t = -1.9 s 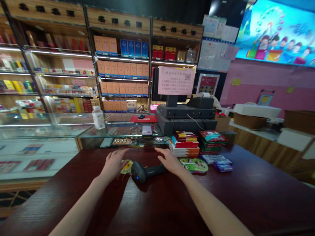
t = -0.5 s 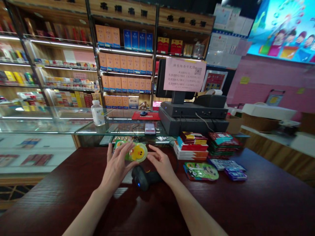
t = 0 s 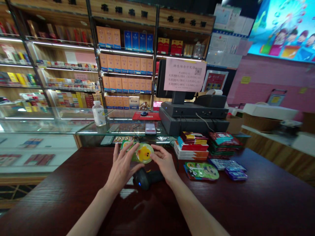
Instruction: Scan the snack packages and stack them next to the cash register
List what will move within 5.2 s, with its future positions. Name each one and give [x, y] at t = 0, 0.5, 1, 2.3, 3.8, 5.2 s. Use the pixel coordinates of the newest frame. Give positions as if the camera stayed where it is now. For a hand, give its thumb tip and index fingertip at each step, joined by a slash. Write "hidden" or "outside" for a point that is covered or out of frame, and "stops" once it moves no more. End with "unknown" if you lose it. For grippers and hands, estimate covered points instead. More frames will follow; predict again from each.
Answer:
green and yellow oval snack pack: [138, 153] [146, 151] [145, 152] [143, 152] [134, 149] [133, 149]
left hand: [141, 163]/[138, 144] [130, 158]/[132, 147] [128, 158]/[132, 154] [134, 163]/[130, 143] [126, 159]/[120, 149] [125, 159]/[120, 147]
right hand: [150, 154]/[151, 146] [159, 151]/[159, 145] [161, 149]/[157, 147] [158, 150]/[156, 154] [157, 185]/[150, 165] [156, 182]/[150, 159]

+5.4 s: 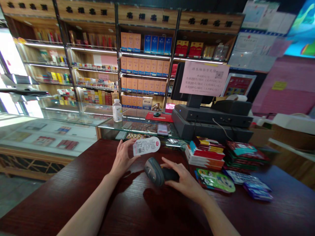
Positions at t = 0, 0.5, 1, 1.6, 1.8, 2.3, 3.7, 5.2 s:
green and yellow oval snack pack: [146, 146] [148, 145] [152, 147] [162, 154] [163, 153] [166, 153] [201, 160] [217, 176]
left hand: [139, 155]/[135, 142] [140, 154]/[135, 143] [144, 157]/[139, 146] [151, 163]/[150, 150] [152, 161]/[151, 146] [151, 155]/[150, 153] [182, 157]/[183, 153] [207, 186]/[205, 178]
right hand: [166, 182]/[162, 158] [162, 183]/[156, 165] [167, 167]/[165, 157] [178, 155]/[175, 150] [179, 156]/[177, 151] [181, 156]/[180, 153] [231, 166]/[217, 161] [240, 183]/[234, 183]

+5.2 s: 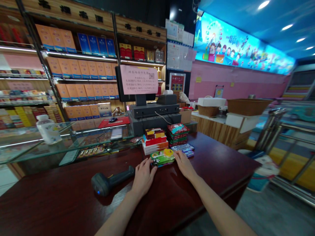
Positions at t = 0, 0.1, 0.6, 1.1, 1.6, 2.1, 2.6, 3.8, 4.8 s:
left hand: [155, 167]/[154, 162] [155, 168]/[154, 162] [153, 166]/[153, 161] [142, 167]/[145, 162] [112, 162]/[114, 152] [94, 152]/[89, 146] [81, 161]/[84, 161] [84, 160]/[91, 167] [109, 146]/[112, 150]
right hand: [175, 154]/[173, 155] [175, 154]/[174, 155] [177, 153]/[175, 152] [164, 161]/[160, 161] [139, 167]/[134, 167] [140, 164]/[133, 165] [133, 163]/[127, 163] [116, 130]/[115, 131] [163, 134]/[161, 133]

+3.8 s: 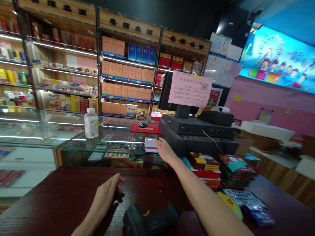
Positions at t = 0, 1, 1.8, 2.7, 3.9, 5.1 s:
dark red and yellow snack packet: [203, 159] [203, 159] [203, 159] [200, 157] [143, 171] [146, 176]
left hand: [120, 174]/[123, 183] [154, 168]/[151, 171] [197, 164]/[187, 149] [195, 161]/[183, 149] [129, 183]/[128, 164] [131, 185]/[130, 162]
right hand: [155, 141]/[151, 141] [231, 173]/[221, 167] [216, 164]/[212, 151] [213, 164]/[210, 148] [159, 184]/[158, 164] [162, 176]/[160, 173]

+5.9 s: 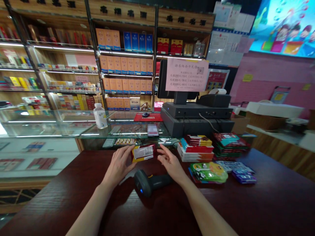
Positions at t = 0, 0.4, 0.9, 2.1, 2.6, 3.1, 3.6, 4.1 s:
black barcode scanner: [150, 182] [149, 182] [149, 177] [151, 179] [152, 187] [155, 188] stops
dark red and yellow snack packet: [144, 153] [135, 150] [128, 147] [129, 147] [133, 149] [145, 156] [143, 156] [135, 151]
left hand: [134, 161]/[134, 146] [127, 159]/[125, 145] [121, 156]/[118, 143] [122, 156]/[118, 143] [125, 158]/[122, 144] [135, 162]/[136, 149] [132, 161]/[135, 146] [123, 152]/[123, 151]
right hand: [159, 156]/[159, 144] [157, 191]/[148, 164] [156, 184]/[146, 161] [158, 191]/[148, 163] [159, 199]/[147, 171] [157, 160]/[156, 150] [153, 162]/[151, 152] [145, 152]/[146, 151]

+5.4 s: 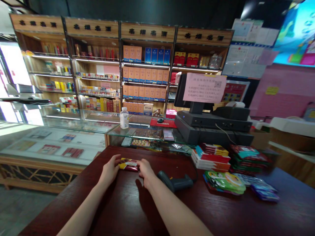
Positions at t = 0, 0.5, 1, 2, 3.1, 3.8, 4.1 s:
dark red and yellow snack packet: [215, 147] [215, 147] [215, 147] [215, 147] [215, 147] [214, 147] [199, 144]
left hand: [119, 165]/[121, 156] [115, 166]/[117, 158] [124, 157]/[126, 151] [178, 149]/[179, 145] unknown

